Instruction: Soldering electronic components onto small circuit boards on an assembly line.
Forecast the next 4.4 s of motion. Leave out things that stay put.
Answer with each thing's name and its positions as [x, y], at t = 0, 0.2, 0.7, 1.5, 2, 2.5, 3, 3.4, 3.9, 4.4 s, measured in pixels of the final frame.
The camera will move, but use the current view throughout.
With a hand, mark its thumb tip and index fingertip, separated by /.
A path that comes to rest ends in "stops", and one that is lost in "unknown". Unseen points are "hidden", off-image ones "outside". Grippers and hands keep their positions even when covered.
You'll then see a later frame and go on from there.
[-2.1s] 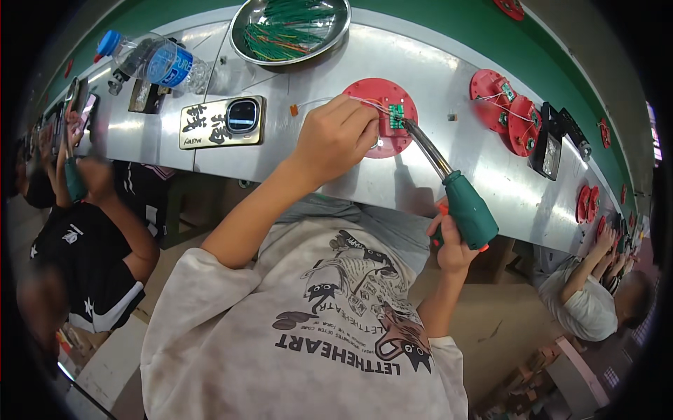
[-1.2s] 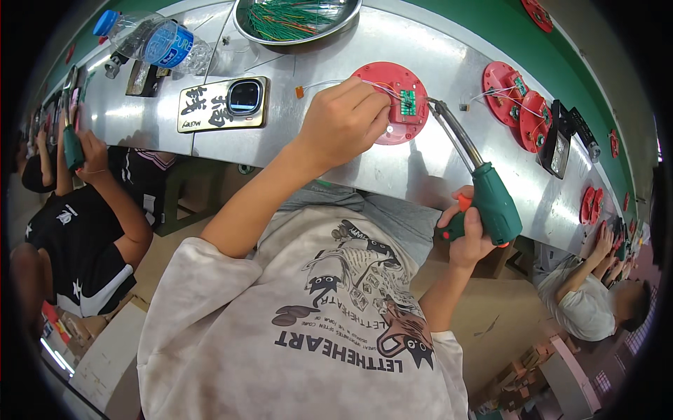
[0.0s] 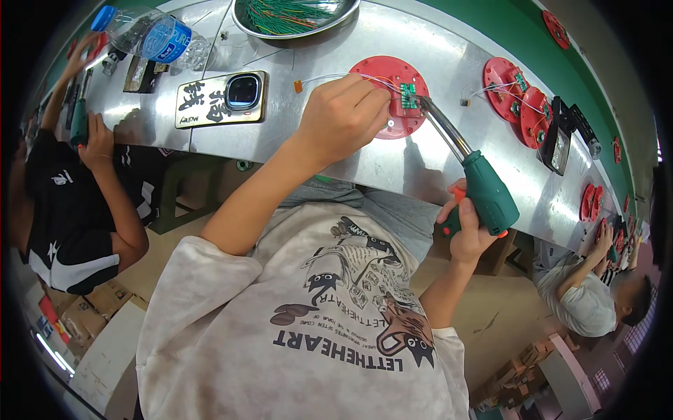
green soldering gun: [487, 189] [481, 186] [491, 187] [512, 195] [498, 184] [495, 183] [483, 187] [476, 187] [478, 186] [497, 189]
red disc with circuit board: [388, 97] [392, 96] [383, 96] [364, 102] [375, 123] [382, 111] [396, 121] [394, 108] [382, 107] [380, 112]
left hand: [381, 103]/[385, 99] [381, 102]/[385, 98] [383, 105]/[377, 106] [387, 117]/[382, 115] [384, 113]/[382, 109] [385, 106]/[383, 103] [387, 100]/[395, 92] [388, 109]/[388, 103] [388, 112]/[384, 111] [383, 107]/[388, 104]
right hand: [463, 200]/[467, 174] [459, 200]/[464, 173] [464, 198]/[467, 170] [494, 204]/[491, 182] [479, 192]/[480, 172] [474, 191]/[477, 169] [461, 197]/[469, 172] [454, 200]/[458, 176] [456, 198]/[458, 173] [477, 198]/[476, 174]

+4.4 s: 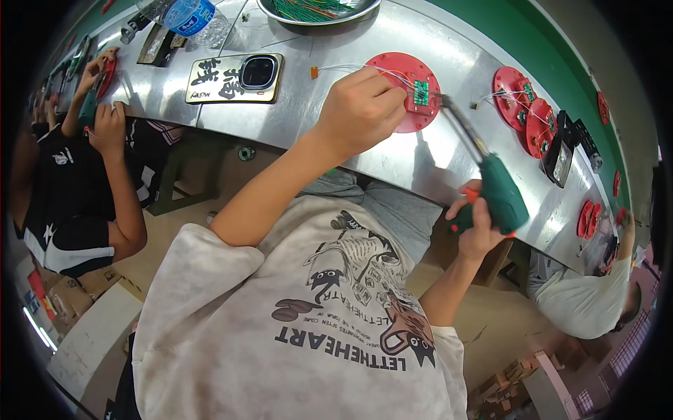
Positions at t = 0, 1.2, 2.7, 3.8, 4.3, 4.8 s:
green soldering gun: [501, 191] [536, 243] [539, 220] stops
red disc with circuit board: [402, 92] [490, 101] hidden hidden hidden hidden
left hand: [395, 101]/[400, 98] [413, 110]/[420, 69] outside outside [406, 17]/[401, 19] [414, 89]/[421, 80]
right hand: [480, 198]/[481, 175] [528, 240]/[517, 214] [532, 216]/[523, 202] stops

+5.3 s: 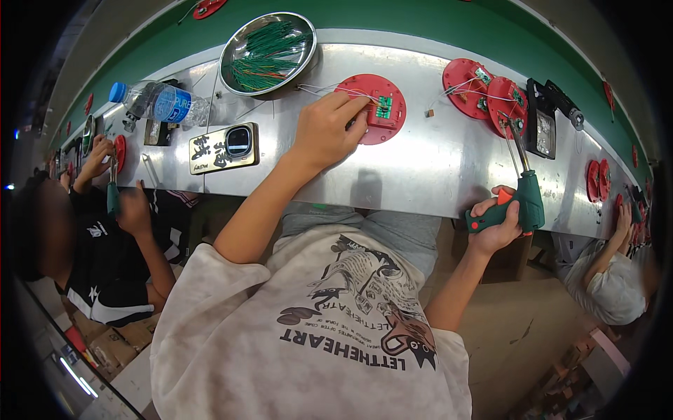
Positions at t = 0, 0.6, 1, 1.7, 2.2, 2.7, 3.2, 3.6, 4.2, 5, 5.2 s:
green soldering gun: [529, 199] [529, 200] [529, 199] [463, 194] [462, 187] [465, 184] [489, 187] [491, 187] [476, 190] [461, 187] [464, 185]
left hand: [363, 116]/[367, 106] [364, 129]/[362, 122] [370, 123]/[368, 110] [375, 115]/[375, 109] [375, 116]/[376, 109] [376, 116]/[376, 109] [376, 116]/[376, 109] [375, 116]/[376, 101] [369, 109]/[373, 84] [377, 120]/[379, 114] [377, 120]/[380, 113]
right hand: [518, 202]/[506, 188] [519, 202]/[505, 188] [518, 202]/[503, 189] [442, 205]/[443, 183] [440, 200]/[438, 182] [444, 197]/[444, 179] [473, 195]/[465, 176] [477, 195]/[466, 179] [455, 199]/[461, 172] [440, 200]/[441, 180] [442, 199]/[443, 178]

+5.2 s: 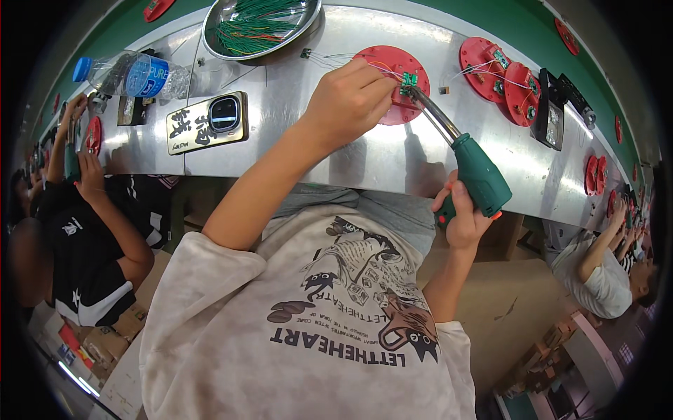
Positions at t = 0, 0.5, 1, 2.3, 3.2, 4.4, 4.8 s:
green soldering gun: [480, 171] [499, 182] [516, 176] [542, 185] [543, 183] [485, 154] [499, 159]
red disc with circuit board: [390, 85] [390, 84] [397, 83] outside stops
red disc with circuit board: hidden hidden hidden [386, 68] [368, 78] stops
left hand: [389, 93]/[393, 86] [388, 93]/[391, 86] [387, 95]/[392, 89] [419, 87]/[427, 57] outside [368, 81]/[365, 80] [370, 81]/[365, 81]
right hand: [456, 184]/[456, 162] [479, 187]/[483, 160] [507, 182]/[488, 165] [537, 186]/[520, 169] [534, 185]/[521, 170] [460, 170]/[455, 148] [477, 170]/[470, 147]

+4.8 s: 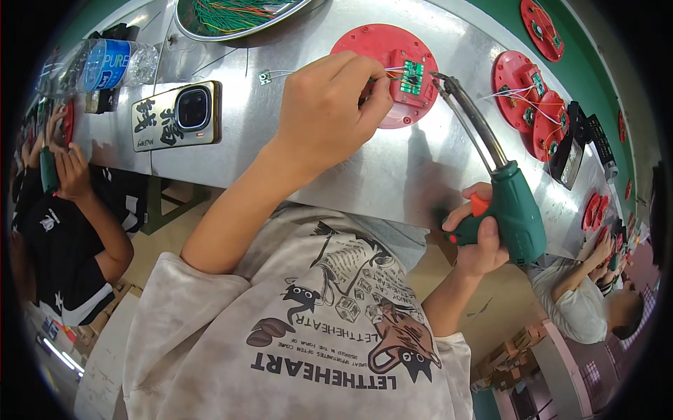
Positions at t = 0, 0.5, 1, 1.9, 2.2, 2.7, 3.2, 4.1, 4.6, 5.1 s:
green soldering gun: [516, 210] [503, 204] [506, 203] [511, 195] [508, 197] [510, 202] [513, 202] [520, 208] [527, 221] [524, 245]
red disc with circuit board: [385, 76] [387, 77] [386, 77] [386, 77] [385, 77] [386, 80] [386, 80] [394, 77] [406, 82] [402, 105]
right hand: [490, 220]/[486, 183] [476, 218]/[480, 178] [479, 216]/[483, 176] [486, 208]/[478, 184] [481, 209]/[475, 185] [484, 218]/[476, 193] [488, 212]/[484, 185] [498, 215]/[492, 188] [510, 227]/[508, 198] [507, 250]/[504, 228]

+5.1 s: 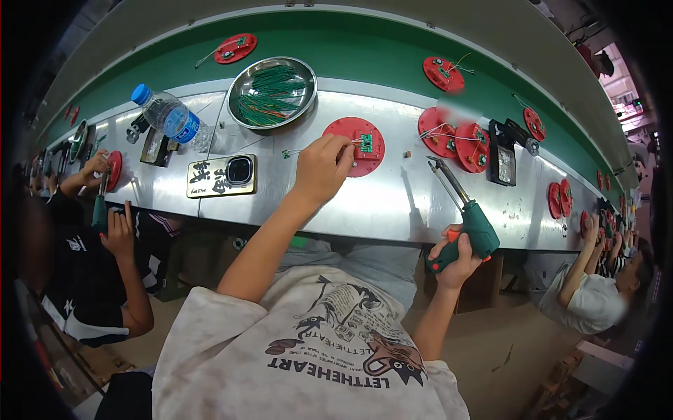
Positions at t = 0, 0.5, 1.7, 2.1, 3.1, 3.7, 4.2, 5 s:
green soldering gun: [478, 227] [499, 236] [502, 232] [514, 229] [513, 227] [428, 216] [433, 210] [429, 222]
red disc with circuit board: [353, 147] [371, 143] [414, 56] stops
left hand: [351, 150]/[348, 147] [367, 146]/[360, 108] [368, 155]/[353, 153] [284, 111]/[285, 106] [313, 77]/[311, 74] [350, 159]/[351, 156] [349, 159]/[350, 155] [341, 159]/[351, 147]
right hand: [466, 235]/[459, 224] [488, 239]/[480, 229] [494, 227]/[484, 223] [507, 228]/[493, 221] [505, 226]/[493, 218] [412, 228]/[410, 211] [417, 222]/[415, 205] [410, 232]/[415, 210]

